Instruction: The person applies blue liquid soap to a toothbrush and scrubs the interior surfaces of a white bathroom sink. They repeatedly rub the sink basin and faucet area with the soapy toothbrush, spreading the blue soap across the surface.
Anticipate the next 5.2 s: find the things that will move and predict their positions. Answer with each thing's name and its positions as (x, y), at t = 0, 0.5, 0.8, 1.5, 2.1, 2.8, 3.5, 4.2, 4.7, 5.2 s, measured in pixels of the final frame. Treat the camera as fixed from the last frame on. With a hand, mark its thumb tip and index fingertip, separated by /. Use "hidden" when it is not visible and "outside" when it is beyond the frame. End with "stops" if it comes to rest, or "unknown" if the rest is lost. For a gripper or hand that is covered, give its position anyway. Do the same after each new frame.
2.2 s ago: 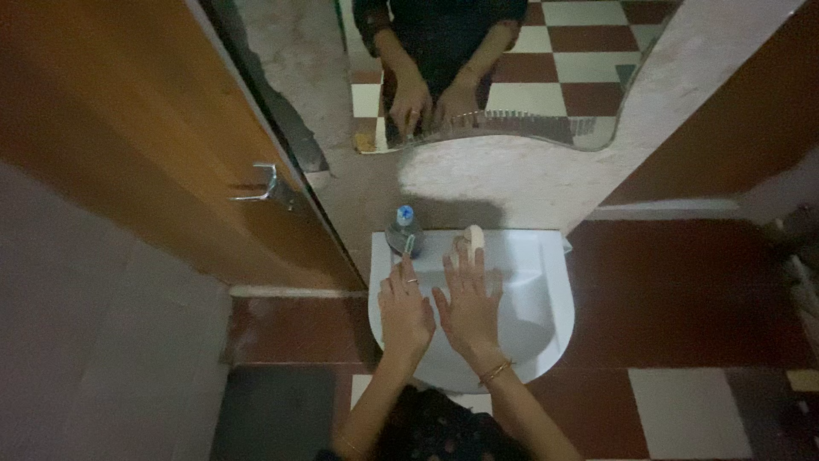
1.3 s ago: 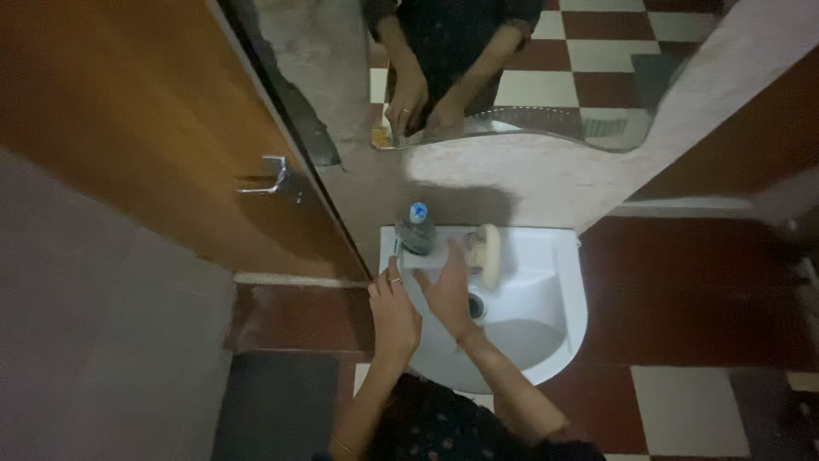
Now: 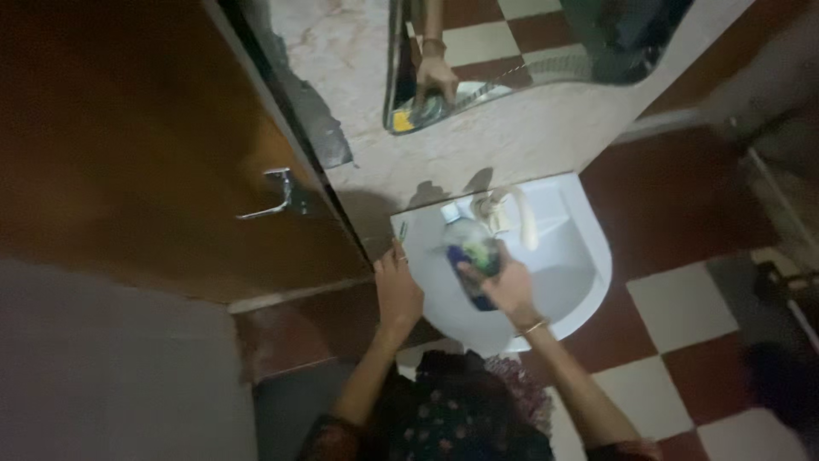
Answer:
blue liquid soap bottle: (472, 257) (465, 253) (464, 252) (464, 245) (432, 241) (433, 263) (443, 285) (482, 336) (507, 367) (535, 384)
green and white toothbrush: (401, 242) (409, 234) (403, 229) (407, 226) (400, 228) (399, 231) (401, 244) (418, 264) (427, 275) (441, 283)
left hand: (405, 274)/(394, 240) (411, 273)/(401, 235) (400, 268)/(394, 228) (406, 268)/(396, 226) (399, 269)/(389, 229) (397, 277)/(389, 232) (404, 296)/(392, 249) (420, 305)/(409, 263) (429, 319)/(417, 280) (439, 323)/(431, 284)
right hand: (462, 266)/(488, 242) (470, 273)/(495, 244) (472, 271)/(496, 243) (478, 263)/(498, 233) (450, 260)/(471, 230) (450, 280)/(469, 249) (456, 297)/(474, 262) (485, 335)/(500, 296) (500, 357)/(513, 319) (522, 375)/(534, 336)

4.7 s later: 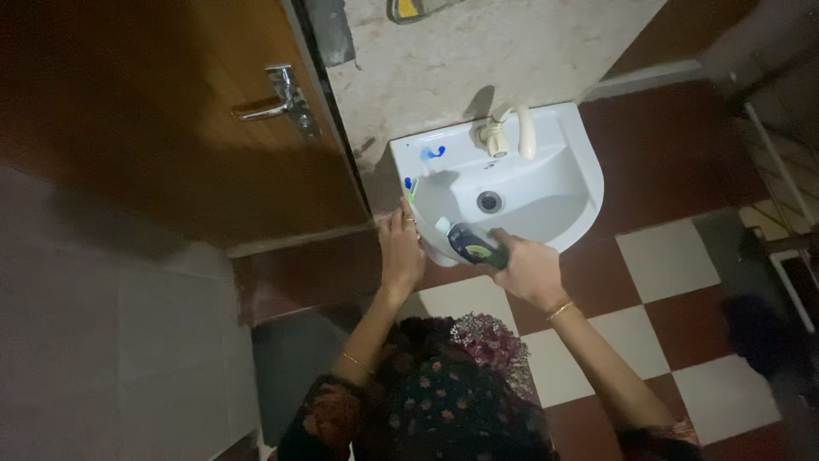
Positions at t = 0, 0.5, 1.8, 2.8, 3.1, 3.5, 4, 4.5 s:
blue liquid soap bottle: (477, 247) (499, 263) (522, 272) (543, 283) (542, 282) (543, 282) (541, 281) (563, 272)
green and white toothbrush: (409, 197) (423, 203) (438, 205) (458, 204) stops
left hand: (412, 241)/(400, 202) (421, 243)/(413, 205) (436, 245)/(427, 203) (449, 249)/(448, 203) stops
right hand: (477, 268)/(492, 233) (498, 286)/(512, 251) (518, 297)/(537, 262) (548, 310)/(562, 271) (547, 310)/(562, 272) (548, 309)/(560, 273) (545, 308)/(559, 272) (549, 293)/(580, 266)

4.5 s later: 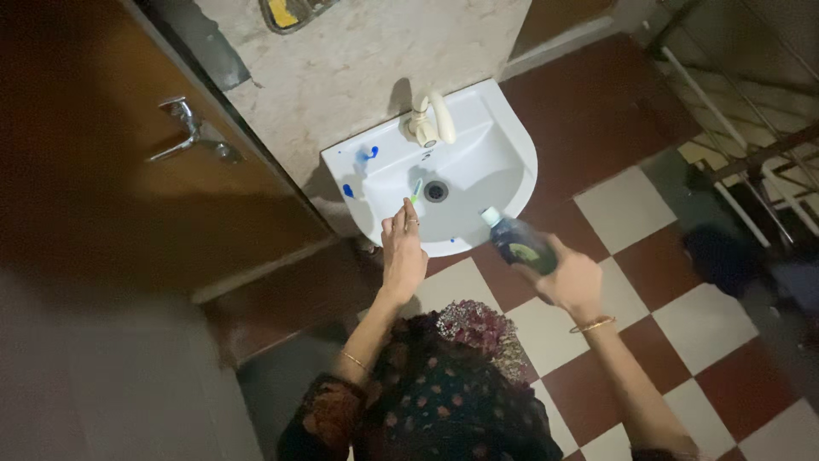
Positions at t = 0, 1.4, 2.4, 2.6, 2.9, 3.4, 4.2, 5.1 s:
blue liquid soap bottle: (522, 246) (550, 248) (557, 242) (563, 235) (572, 223) (574, 212) (577, 208) (582, 176)
green and white toothbrush: (413, 199) (457, 201) (459, 198) (463, 195) (470, 192) (470, 189) (473, 186) (476, 172)
left hand: (411, 247)/(404, 201) (455, 245)/(449, 203) (457, 242)/(452, 199) (460, 245)/(454, 197) (471, 240)/(461, 192) (467, 235)/(463, 189) (469, 231)/(465, 186) (469, 217)/(467, 172)
right hand: (513, 268)/(536, 236) (550, 270)/(560, 237) (552, 266)/(570, 234) (558, 259)/(575, 228) (568, 246)/(592, 216) (572, 235)/(590, 204) (575, 231)/(597, 198) (575, 195)/(601, 166)

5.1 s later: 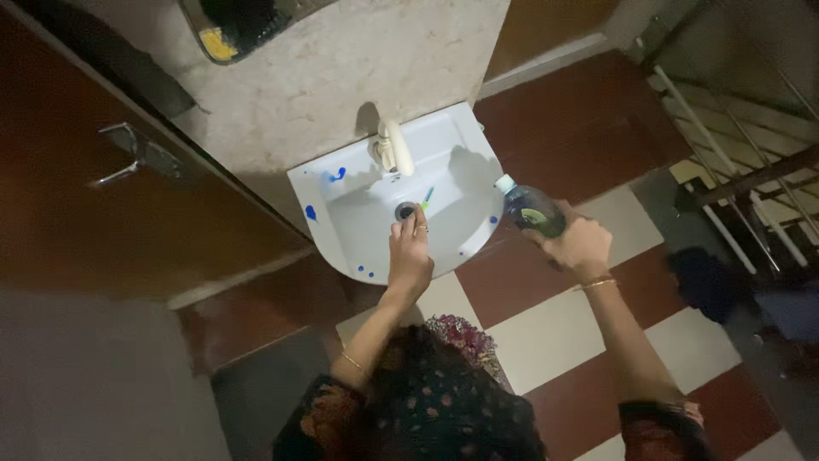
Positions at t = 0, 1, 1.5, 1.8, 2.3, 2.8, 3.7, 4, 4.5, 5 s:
blue liquid soap bottle: (534, 213) (533, 178) (531, 177) (532, 178) (529, 170) (510, 146) (470, 137) (461, 136) (457, 135) (437, 137)
green and white toothbrush: (425, 205) (433, 184) (433, 181) (435, 180) (433, 176) (427, 178) (407, 185) (408, 183) (406, 184) hidden
left hand: (417, 251)/(416, 205) (432, 231)/(427, 186) (431, 228)/(427, 183) (433, 225)/(429, 181) (429, 226)/(426, 178) (426, 228)/(419, 182) (411, 230)/(407, 198) (410, 230)/(407, 201) (411, 234)/(405, 203) (404, 241)/(398, 207)
right hand: (524, 233)/(554, 203) (530, 200)/(555, 167) (530, 199)/(550, 165) (532, 201)/(551, 167) (527, 194)/(548, 160) (509, 169)/(525, 134) (475, 164)/(486, 128) (467, 162)/(476, 123) (464, 161)/(471, 119) (445, 162)/(449, 119)

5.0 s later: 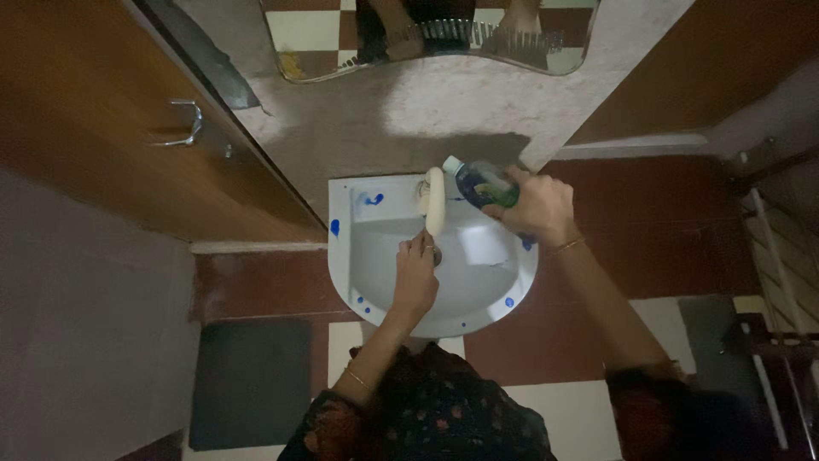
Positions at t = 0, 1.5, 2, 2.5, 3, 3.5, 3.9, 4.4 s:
blue liquid soap bottle: (488, 187) (448, 245) (423, 239) (430, 221) (437, 219) (433, 223) (423, 264) (482, 244)
green and white toothbrush: hidden (401, 219) (392, 210) (390, 208) (389, 206) (387, 207) (380, 210) (397, 226)
left hand: (424, 271)/(430, 237) (385, 263)/(394, 219) (370, 245)/(385, 207) (377, 234)/(383, 204) (367, 241)/(382, 202) (367, 242)/(377, 202) (368, 257)/(373, 214) (400, 274)/(390, 229)
right hand: (487, 214)/(506, 174) (436, 268)/(469, 246) (404, 245)/(444, 238) (413, 226)/(452, 223) (418, 226)/(459, 223) (410, 235)/(453, 223) (418, 288)/(437, 250) (488, 266)/(495, 230)

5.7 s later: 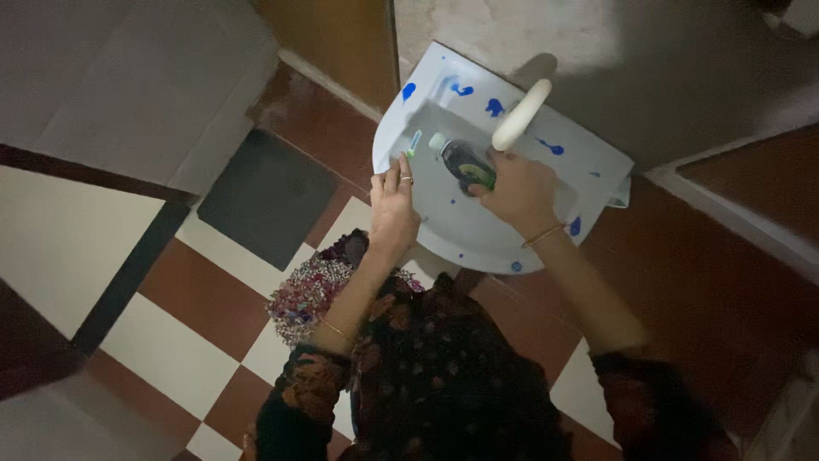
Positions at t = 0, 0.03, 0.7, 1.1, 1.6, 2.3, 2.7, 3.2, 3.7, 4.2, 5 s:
blue liquid soap bottle: (468, 166) (468, 166) (489, 213) (522, 235) (505, 216) (554, 132) (568, 137) (592, 133) (562, 146) (570, 128) (589, 115)
green and white toothbrush: (409, 152) (409, 152) (413, 154) (421, 157) (427, 155) (447, 158) (447, 155) (450, 154) (442, 152) stops
left hand: (410, 213)/(398, 159) (409, 211)/(398, 157) (415, 211)/(403, 156) (410, 212)/(412, 161) (416, 215)/(417, 156) (428, 209)/(439, 157) (430, 207)/(439, 155) (431, 204)/(441, 152) (429, 205)/(433, 152) (425, 202)/(433, 147) (428, 197)/(436, 149)
right hand: (472, 192)/(490, 151) (472, 192)/(490, 152) (494, 241)/(506, 204) (531, 258)/(537, 223) (510, 242)/(521, 204) (555, 167)/(581, 135) (567, 169)/(597, 128) (578, 166)/(624, 123) (564, 175)/(594, 125) (565, 162)/(595, 117) (575, 147)/(616, 108)

